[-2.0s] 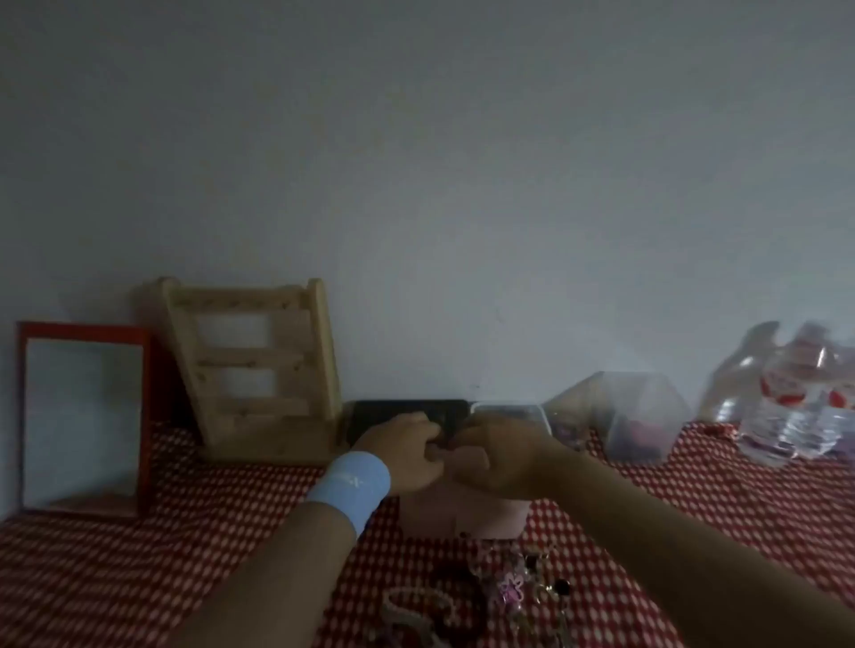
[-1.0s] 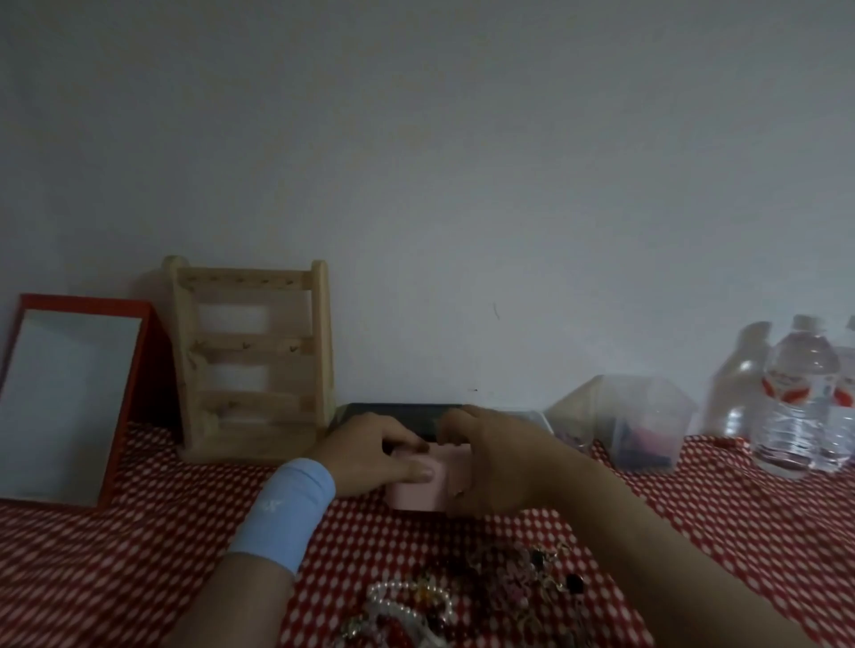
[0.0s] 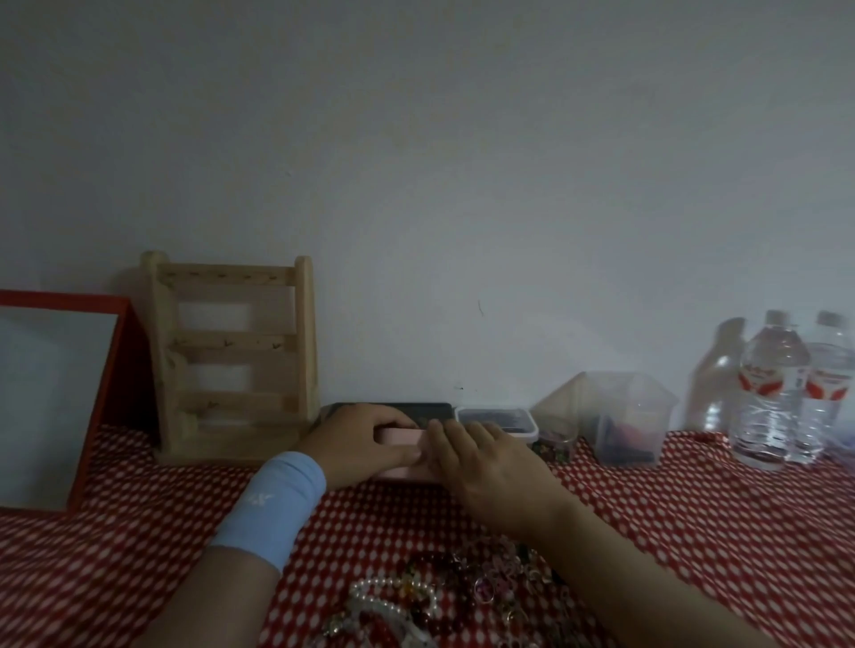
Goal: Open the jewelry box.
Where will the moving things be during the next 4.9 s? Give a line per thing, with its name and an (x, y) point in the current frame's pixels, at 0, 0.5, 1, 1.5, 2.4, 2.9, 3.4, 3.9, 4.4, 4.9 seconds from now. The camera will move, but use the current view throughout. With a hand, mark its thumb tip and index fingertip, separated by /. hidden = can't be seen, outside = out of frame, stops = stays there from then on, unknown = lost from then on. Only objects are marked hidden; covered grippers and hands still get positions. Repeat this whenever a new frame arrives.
pink jewelry box: (412, 456) (427, 448) (433, 450) (446, 483) (438, 462) (449, 488) (450, 458) (444, 473) (460, 471) (463, 467)
left hand: (422, 451)/(422, 433) (430, 412)/(435, 409) (431, 423)/(439, 412) (441, 398)/(438, 392) (392, 475)/(389, 445) (469, 534)/(441, 445) (459, 490)/(453, 417) (448, 514)/(433, 424) (423, 498)/(427, 442) (364, 566)/(372, 567)
right hand: (437, 458)/(435, 420) (454, 442)/(444, 408) (449, 446)/(441, 419) (460, 428)/(464, 391) (490, 461)/(481, 420) (520, 514)/(513, 523) (508, 541)/(476, 537) (483, 460)/(470, 461) (508, 510)/(476, 451) (404, 547)/(390, 545)

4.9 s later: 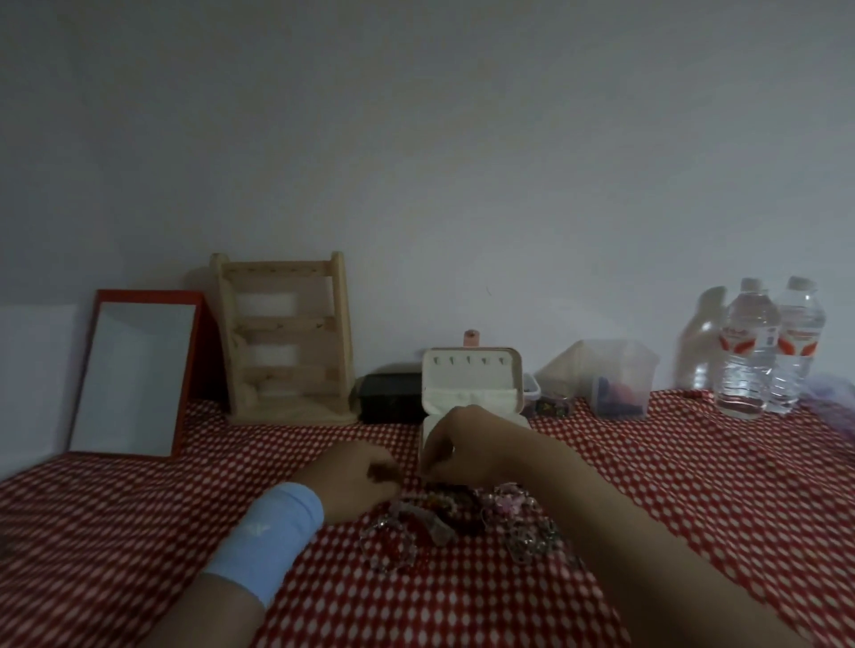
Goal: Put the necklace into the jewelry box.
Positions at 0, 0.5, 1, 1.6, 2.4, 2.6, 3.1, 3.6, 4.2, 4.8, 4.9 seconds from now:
white pearl bracelet: (414, 506) (405, 507) (377, 442) (370, 456) (345, 475) stops
pale pink translucent bracelet: (425, 522) (425, 522) (425, 522) (425, 518) (338, 487) (312, 529) (310, 531) stops
red cord bracelet: (405, 545) (405, 545) (405, 545) (405, 545) (405, 545) (405, 545) (397, 521) (382, 434) (373, 437) (387, 454) (390, 457)
thin silver bead bracelet: (387, 545) (387, 545) (387, 545) (387, 545) (387, 545) (387, 545) (387, 545) (387, 545) (387, 545) (379, 499) (384, 501)
left hand: (400, 482)/(407, 484) (398, 488)/(401, 496) (364, 419)/(371, 425) (376, 463)/(390, 463) (324, 444)/(327, 456) (296, 495)/(298, 502) (386, 538)/(383, 531) (378, 419)/(381, 431) (368, 422)/(359, 417) (370, 486)/(367, 500) (377, 481)/(381, 468)
right hand: (429, 466)/(419, 466) (404, 491)/(404, 487) (389, 446)/(379, 437) (398, 493)/(392, 484) (355, 461)/(355, 477) (352, 482)/(347, 484) (412, 501)/(413, 503) (393, 427)/(389, 419) (389, 430)/(377, 431) (391, 466)/(391, 463) (406, 456)/(401, 457)

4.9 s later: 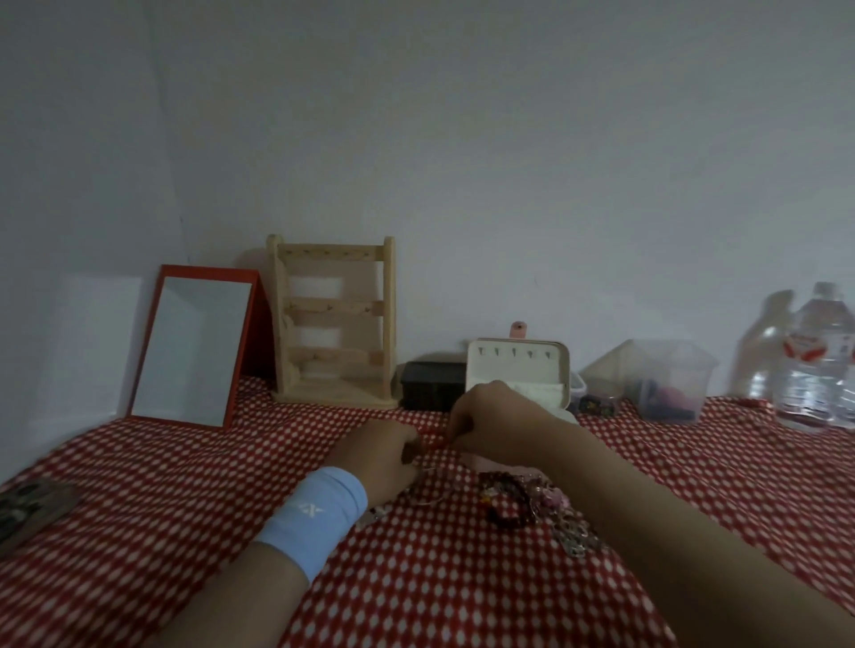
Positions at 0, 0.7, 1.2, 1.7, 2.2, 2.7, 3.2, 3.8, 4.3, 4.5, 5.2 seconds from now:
dark bead bracelet: (506, 500) (494, 491) (449, 555) (442, 550) (442, 550) (442, 550) (442, 550) (442, 550) (442, 550) hidden hidden
thin silver pendant necklace: hidden hidden hidden hidden (613, 542) (626, 481) (610, 444) (598, 411) (648, 336) (645, 323) (650, 412)
left hand: (424, 463)/(428, 452) (493, 508)/(489, 501) (476, 543)/(473, 520) (535, 478)/(544, 478) (601, 537)/(598, 513) (630, 477)/(623, 458) (594, 440)/(594, 456) (579, 357)/(593, 369) (630, 264)/(643, 269) (614, 263)/(625, 268) (619, 367)/(618, 368)
right hand: (454, 441)/(449, 442) (508, 468)/(501, 464) (490, 476)/(473, 470) (569, 460)/(553, 458) (620, 536)/(626, 527) (627, 443)/(630, 461) (618, 407)/(619, 429) (618, 469)/(610, 476) (643, 378)/(640, 404) (657, 378)/(662, 410) (679, 426)/(681, 436)

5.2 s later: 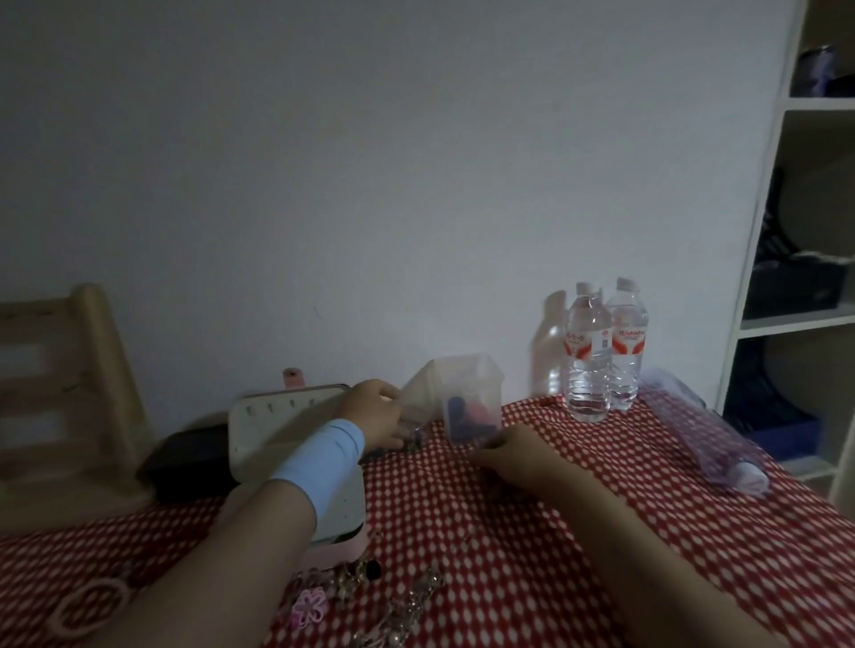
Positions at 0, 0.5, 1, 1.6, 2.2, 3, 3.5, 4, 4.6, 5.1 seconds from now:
thin silver pendant necklace: (441, 448) (466, 494) (452, 451) (441, 447) (439, 489) (490, 437) (475, 454) hidden hidden hidden
silver link chain necklace: (417, 599) (417, 599) (417, 599) (417, 599) (417, 599) (417, 599) (417, 599) (417, 592) (423, 525) (417, 477)
left hand: (402, 404)/(403, 404) (461, 518)/(463, 528) (424, 451)/(421, 470) (424, 427)/(444, 427) (413, 464)/(424, 470) (499, 451)/(504, 441) (448, 452)/(442, 463) (421, 505)/(428, 502) (405, 535)/(406, 544) (387, 475)/(399, 498)
right hand: (471, 455)/(476, 464) (497, 485)/(460, 481) (481, 447)/(481, 465) (454, 445)/(428, 438) (463, 488)/(456, 499) (493, 418)/(487, 434) (502, 435)/(503, 457) (428, 562)/(415, 552) (419, 504)/(411, 515) (438, 480)/(410, 491)

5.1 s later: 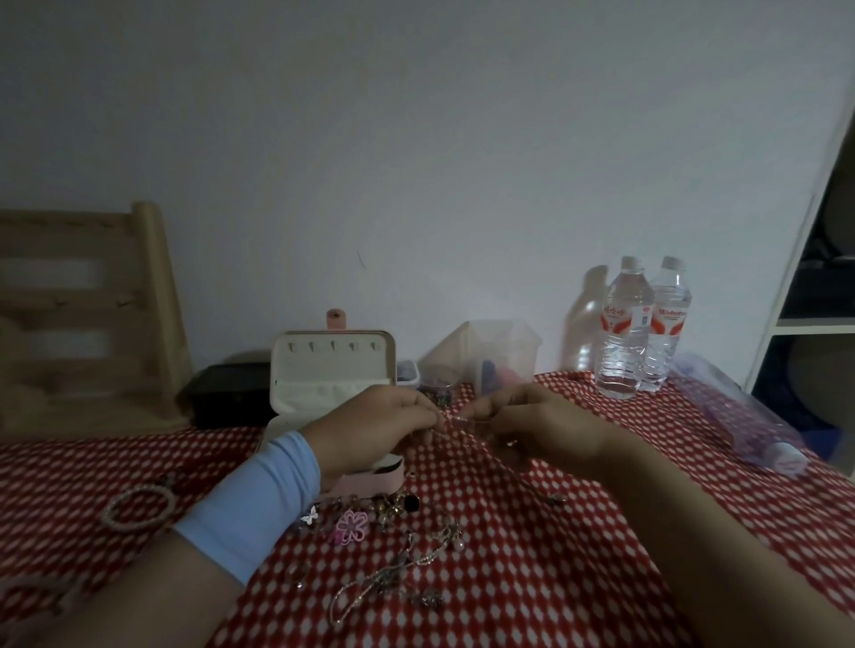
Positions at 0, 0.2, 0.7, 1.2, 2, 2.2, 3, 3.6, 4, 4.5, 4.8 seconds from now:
silver link chain necklace: (457, 422) (460, 430) (468, 431) (470, 483) (498, 515) stops
silver snake chain necklace: (378, 579) (378, 579) (378, 579) (378, 579) (376, 526) (366, 483) (339, 414) (421, 354) (493, 383) (508, 394) (506, 416)
left hand: (435, 412)/(445, 434) (431, 398)/(449, 422) (433, 391)/(428, 407) (430, 437)/(440, 432) (359, 513)/(361, 527) (333, 461)/(339, 483) (312, 448)/(322, 464) (350, 295)/(362, 315) (471, 388)/(464, 394) (476, 380)/(468, 401) (478, 396)/(472, 402)
right hand: (484, 422)/(456, 430) (486, 441)/(481, 466) (499, 445)/(518, 477) (505, 473)/(510, 492) (382, 537)/(370, 532) (369, 471)/(364, 493) (308, 386)/(312, 402) (425, 433)/(421, 454) (529, 389)/(528, 404) (560, 388)/(561, 409) (554, 407)/(546, 412)

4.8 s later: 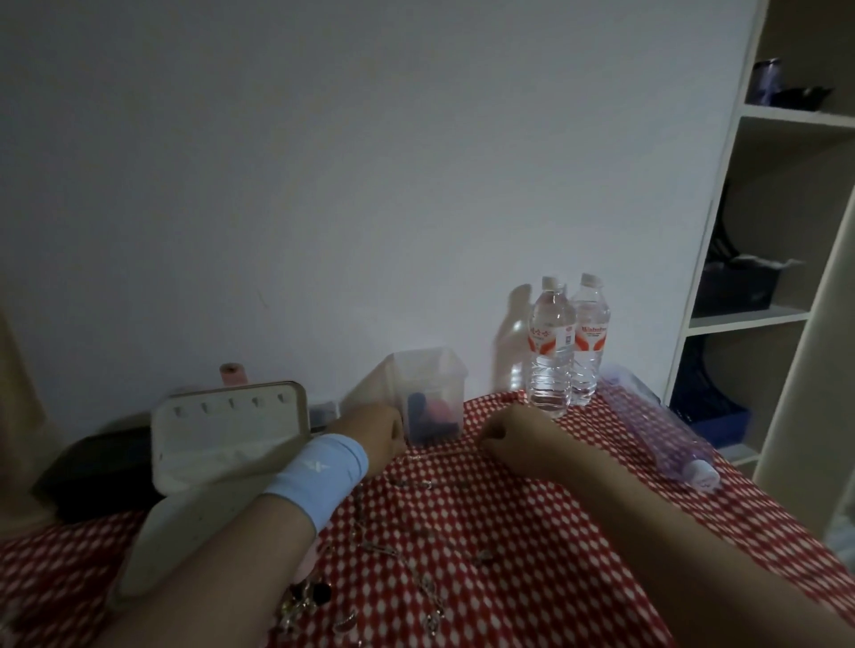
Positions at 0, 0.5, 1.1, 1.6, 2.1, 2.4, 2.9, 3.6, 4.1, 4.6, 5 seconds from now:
silver snake chain necklace: (441, 448) hidden hidden hidden hidden hidden hidden hidden hidden (446, 490) (446, 490)
fine silver necklace: outside outside outside (195, 586) (289, 474) (382, 483) (477, 469) hidden hidden hidden hidden
pink flower earring: (249, 638) (249, 638) (249, 638) (249, 638) (249, 638) (249, 638) (249, 638) (249, 638) outside outside outside
left hand: (404, 441)/(399, 446) (319, 554)/(319, 558) outside (149, 560)/(140, 577) (239, 397)/(235, 407) (326, 417)/(330, 426) (408, 456)/(429, 452) (371, 509)/(386, 506) outside (227, 604)/(236, 533) (226, 561)/(234, 508)
right hand: (484, 441)/(478, 446) (341, 545)/(330, 543) outside (215, 573)/(187, 614) (334, 559)/(315, 562) (454, 526)/(433, 536) (542, 493)/(528, 492) (427, 518)/(414, 514) (302, 638)/(324, 611) (330, 586)/(309, 588) (324, 577)/(286, 583)

